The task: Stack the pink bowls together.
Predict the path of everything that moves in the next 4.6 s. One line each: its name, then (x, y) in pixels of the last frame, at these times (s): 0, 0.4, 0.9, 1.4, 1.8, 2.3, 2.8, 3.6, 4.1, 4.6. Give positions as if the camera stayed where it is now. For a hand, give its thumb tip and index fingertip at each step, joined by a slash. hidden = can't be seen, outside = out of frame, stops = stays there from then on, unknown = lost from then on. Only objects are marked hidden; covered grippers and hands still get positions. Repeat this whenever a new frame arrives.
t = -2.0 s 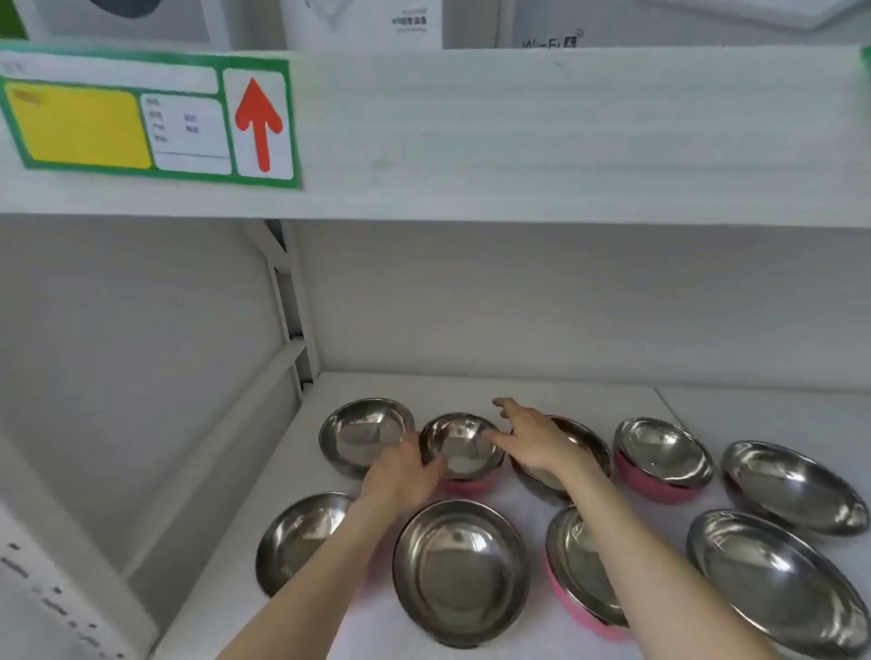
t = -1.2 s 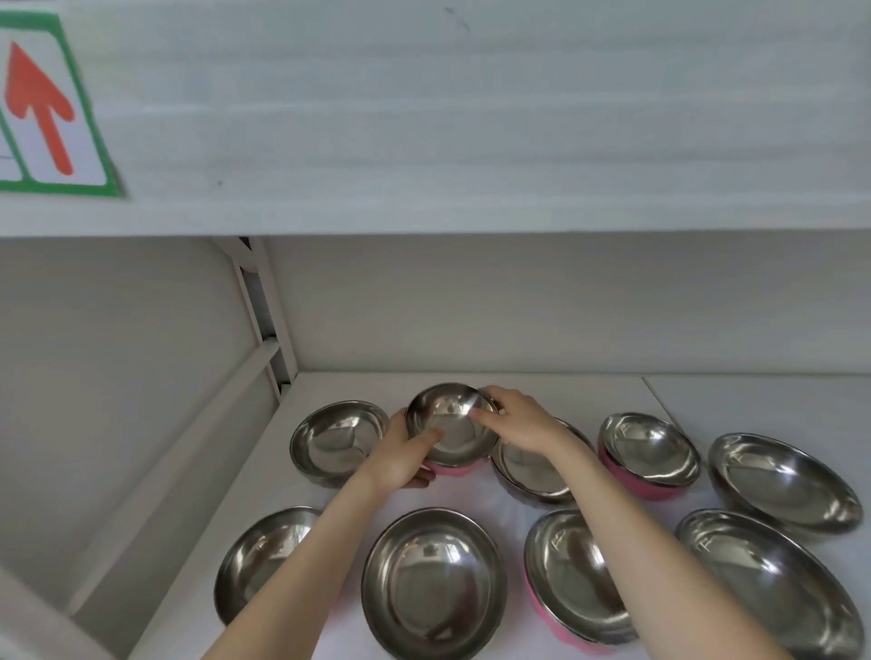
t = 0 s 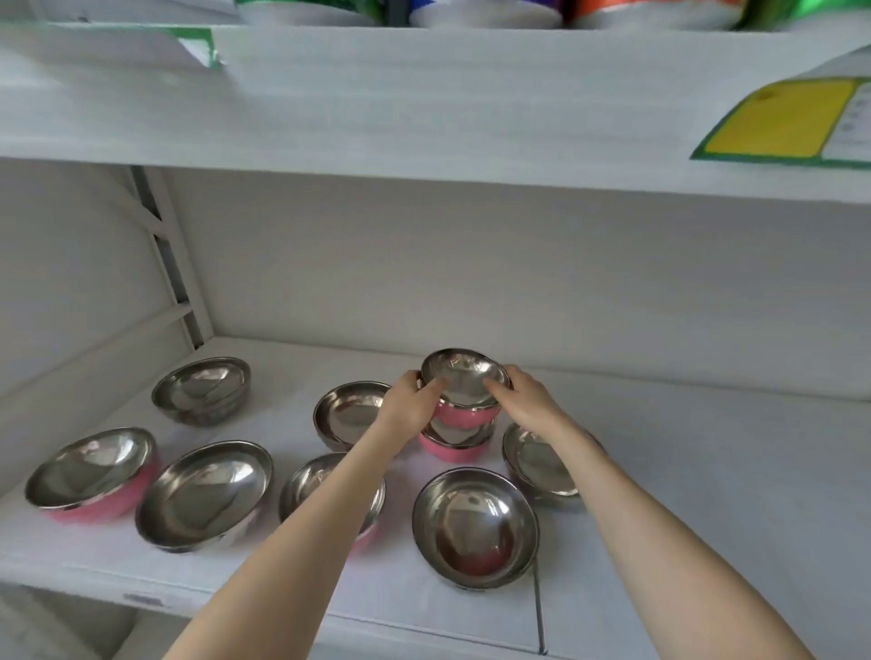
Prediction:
pink bowl with steel interior: (463, 385) (457, 399) (457, 407) (453, 419) stops
pink bowl with steel interior: (94, 476) (94, 476) (94, 476) (94, 476) (94, 476) (94, 476) (94, 476) (114, 473) (91, 446) (166, 443)
left hand: (445, 376)/(434, 385) (442, 392)/(423, 415) (446, 412)/(418, 417) (432, 436)/(400, 401) (344, 464)/(326, 401) (170, 486)/(170, 423) (20, 454)/(34, 398) (75, 476)/(99, 445) (58, 450)/(86, 417) (136, 443)/(161, 409)
right hand: (484, 377)/(488, 377) (480, 389)/(489, 404) (468, 409)/(485, 403) (487, 418)/(510, 381) (436, 445)/(468, 387) (270, 464)/(316, 401) (110, 441)/(168, 393) (142, 459)/(178, 440) (113, 429)/(143, 407) (196, 431)/(205, 404)

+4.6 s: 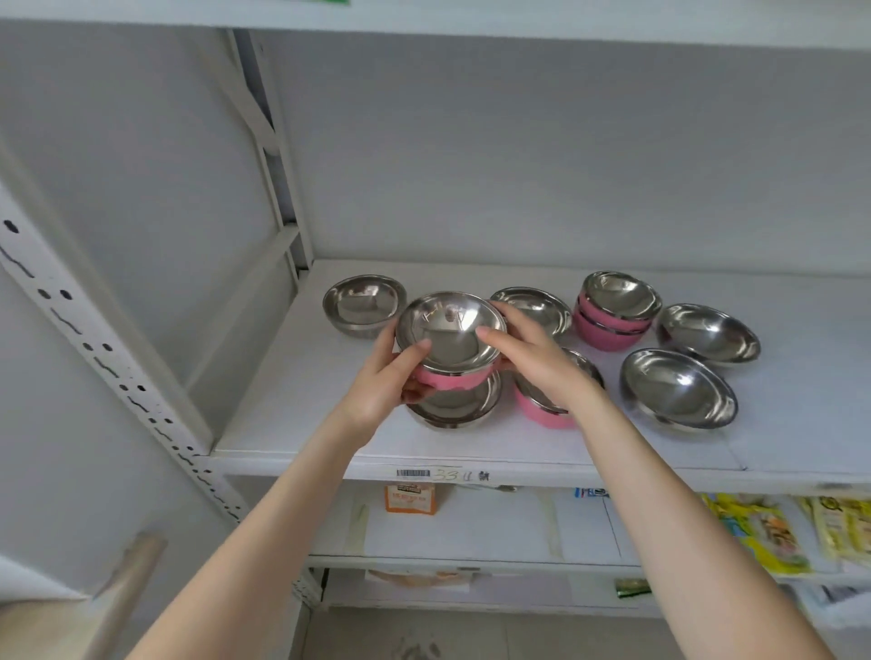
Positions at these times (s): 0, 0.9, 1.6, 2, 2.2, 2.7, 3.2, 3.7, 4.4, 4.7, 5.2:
pink bowl with steel interior: (450, 340) (659, 288) (622, 289) (624, 290) (625, 300) stops
pink bowl with steel interior: (551, 395) (551, 395) (551, 395) (551, 395) (551, 395) (551, 395) (551, 395) (557, 385) (600, 357) (651, 334) (685, 276)
left hand: (429, 342)/(420, 314) (653, 286)/(609, 267) (628, 282)/(587, 276) (611, 286)/(568, 276) (608, 302)/(568, 280) (559, 360)/(537, 319) (531, 386)/(508, 347) (535, 386)/(511, 353) (576, 362)/(557, 320) (637, 344)/(603, 305) (689, 284)/(643, 254)
right hand: (476, 327)/(477, 304) (690, 278)/(675, 264) (650, 279)/(638, 272) (664, 280)/(664, 265) (680, 295)/(685, 270) (658, 347)/(671, 311) (594, 407)/(614, 371) (576, 399)/(582, 384) (623, 368)/(633, 347) (679, 342)/(682, 321) (713, 275)/(705, 261)

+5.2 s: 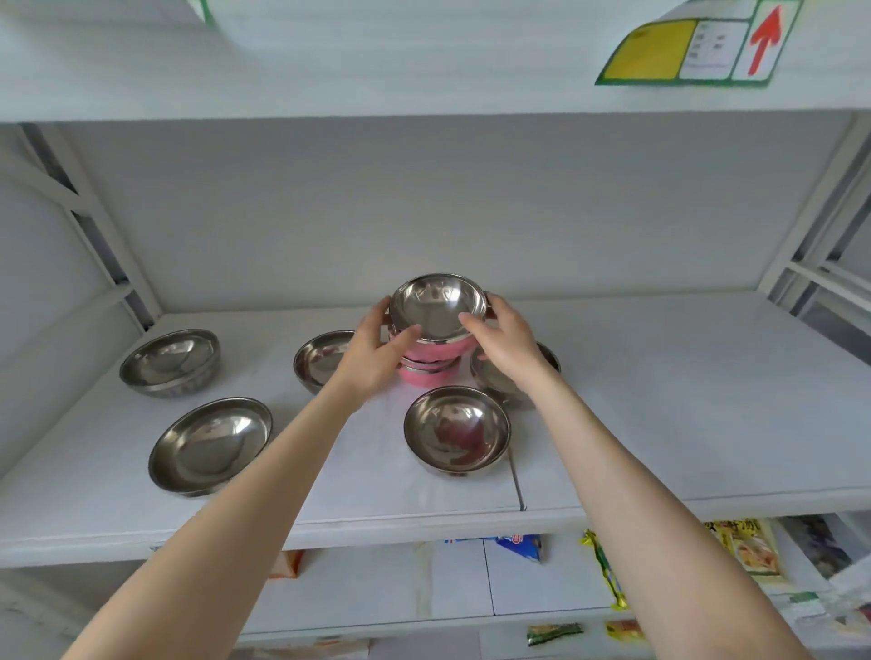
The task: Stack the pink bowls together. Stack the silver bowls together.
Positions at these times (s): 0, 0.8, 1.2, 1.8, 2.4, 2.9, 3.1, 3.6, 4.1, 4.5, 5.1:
silver steel bowl: (170, 363) (170, 363) (170, 363) (170, 363) (170, 363) (170, 363) (170, 363) (171, 361) (169, 353) (205, 330) (335, 368)
left hand: (423, 325)/(401, 296) (415, 318)/(382, 296) (408, 322)/(378, 299) (297, 393)/(283, 340) (141, 430)/(133, 382) (103, 377)/(107, 336) (122, 365)/(122, 329) (156, 367)/(148, 344) (155, 356)/(152, 332) (185, 328)/(176, 306) (315, 373)/(304, 337)
right hand: (459, 312)/(467, 297) (448, 306)/(448, 316) (446, 309)/(449, 312) (387, 378)/(411, 324) (217, 415)/(251, 362) (177, 353)/(214, 315) (185, 349)/(222, 315) (187, 356)/(209, 348) (192, 351)/(213, 337) (225, 320)/(252, 306) (361, 358)/(381, 330)

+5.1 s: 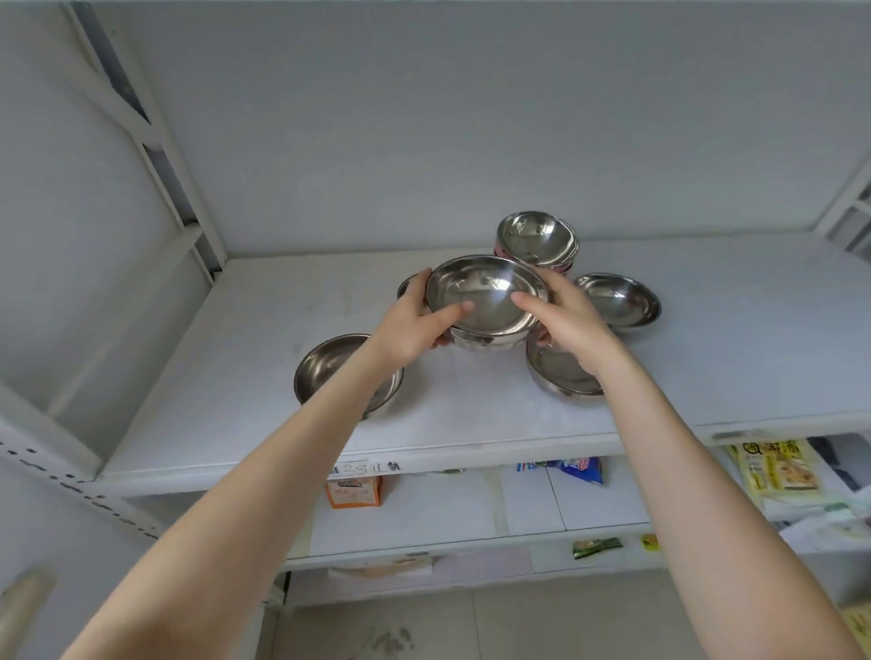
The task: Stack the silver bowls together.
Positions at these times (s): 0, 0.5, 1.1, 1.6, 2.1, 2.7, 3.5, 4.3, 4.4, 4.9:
silver steel bowl: (486, 299) (622, 301) (641, 264) (621, 292) (622, 294) (624, 304) stops
silver steel bowl: (343, 374) (343, 374) (343, 374) (343, 374) (343, 374) (343, 374) (343, 374) (355, 379) (356, 378) (368, 383)
left hand: (469, 304)/(442, 270) (614, 301)/(570, 268) (641, 264)/(586, 241) (620, 291)/(577, 291) (621, 304)/(584, 293) (611, 420)/(590, 361) (361, 450)/(336, 397) (331, 385)/(316, 362) (332, 386)/(318, 362) (343, 391)/(329, 358)
right hand: (512, 289)/(521, 262) (648, 288)/(647, 264) (667, 255)/(660, 238) (639, 281)/(639, 273) (646, 294)/(641, 284) (669, 404)/(685, 347) (427, 433)/(443, 374) (376, 373)/(403, 345) (376, 374)/(402, 343) (389, 387)/(415, 347)

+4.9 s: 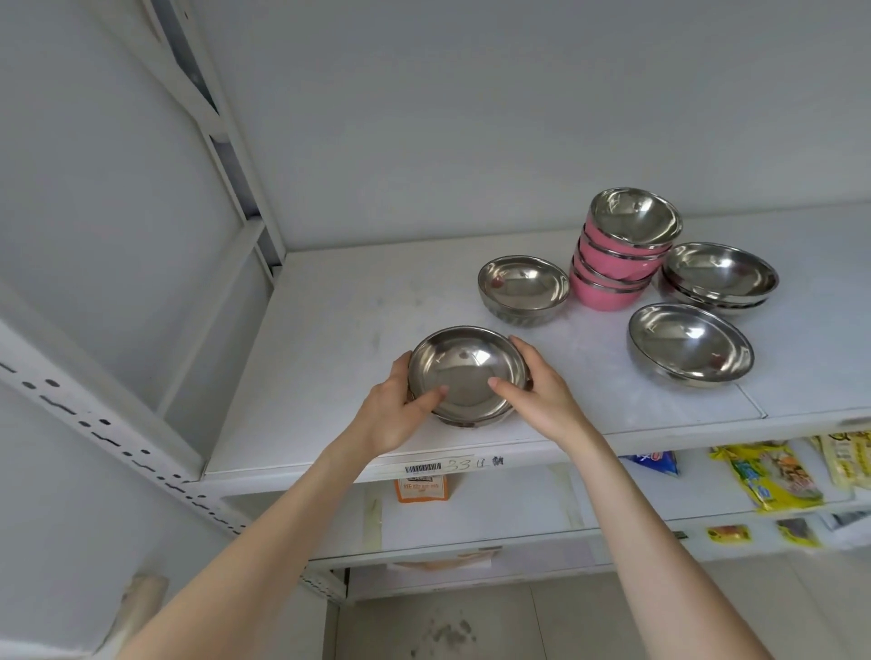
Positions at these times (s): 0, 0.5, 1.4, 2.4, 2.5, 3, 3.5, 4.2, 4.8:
silver steel bowl: (467, 374) (559, 332) (784, 268) (716, 259) (712, 261) (730, 268) stops
left hand: (444, 383)/(420, 350) (540, 341)/(502, 308) (788, 273)/(726, 237) (716, 264)/(651, 256) (711, 266)/(650, 266) (718, 275)/(662, 269) (719, 312)/(681, 267) (583, 338)/(555, 285) (478, 292)/(454, 251)
right hand: (490, 378)/(508, 335) (588, 327)/(598, 278) (817, 261)/(804, 224) (740, 249)/(728, 224) (737, 251)/(724, 226) (758, 260)/(753, 230) (794, 299)/(792, 253) (651, 327)/(663, 277) (538, 302)/(569, 270)

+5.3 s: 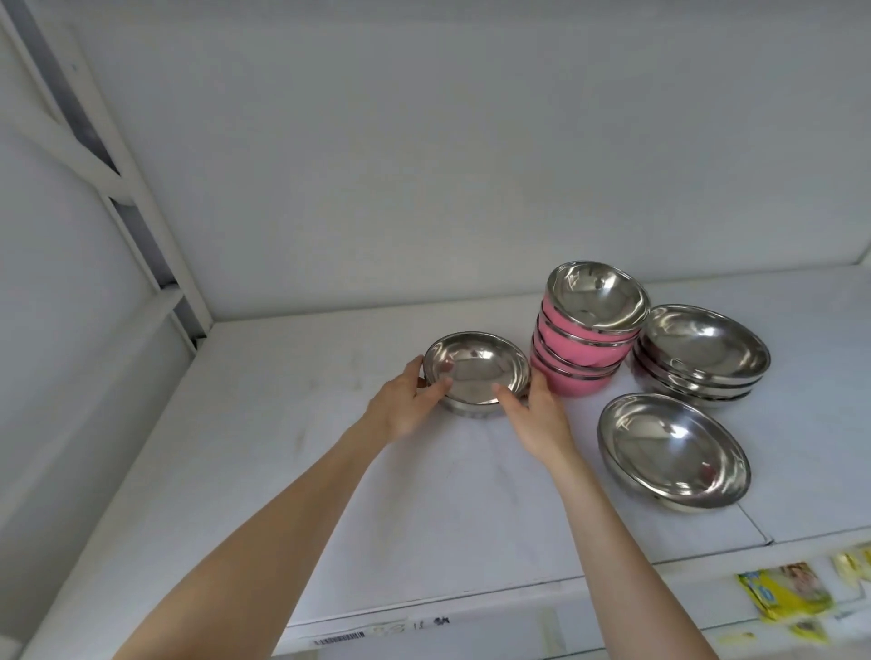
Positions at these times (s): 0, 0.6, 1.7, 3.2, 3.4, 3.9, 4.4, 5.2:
silver steel bowl: (475, 370) (459, 389) (694, 384) (709, 331) stops
left hand: (450, 377)/(426, 358) (438, 402)/(421, 377) (694, 409)/(625, 367) (723, 360)/(642, 335) (745, 399)/(670, 358) (796, 550)/(731, 464) (701, 525)/(637, 450) (647, 476)/(591, 444)
right hand: (495, 385)/(518, 365) (485, 402)/(496, 380) (740, 383)/(712, 350) (748, 342)/(732, 320) (790, 366)/(783, 324) (867, 491)/(860, 417) (783, 503)/(784, 439) (681, 463)/(688, 418)

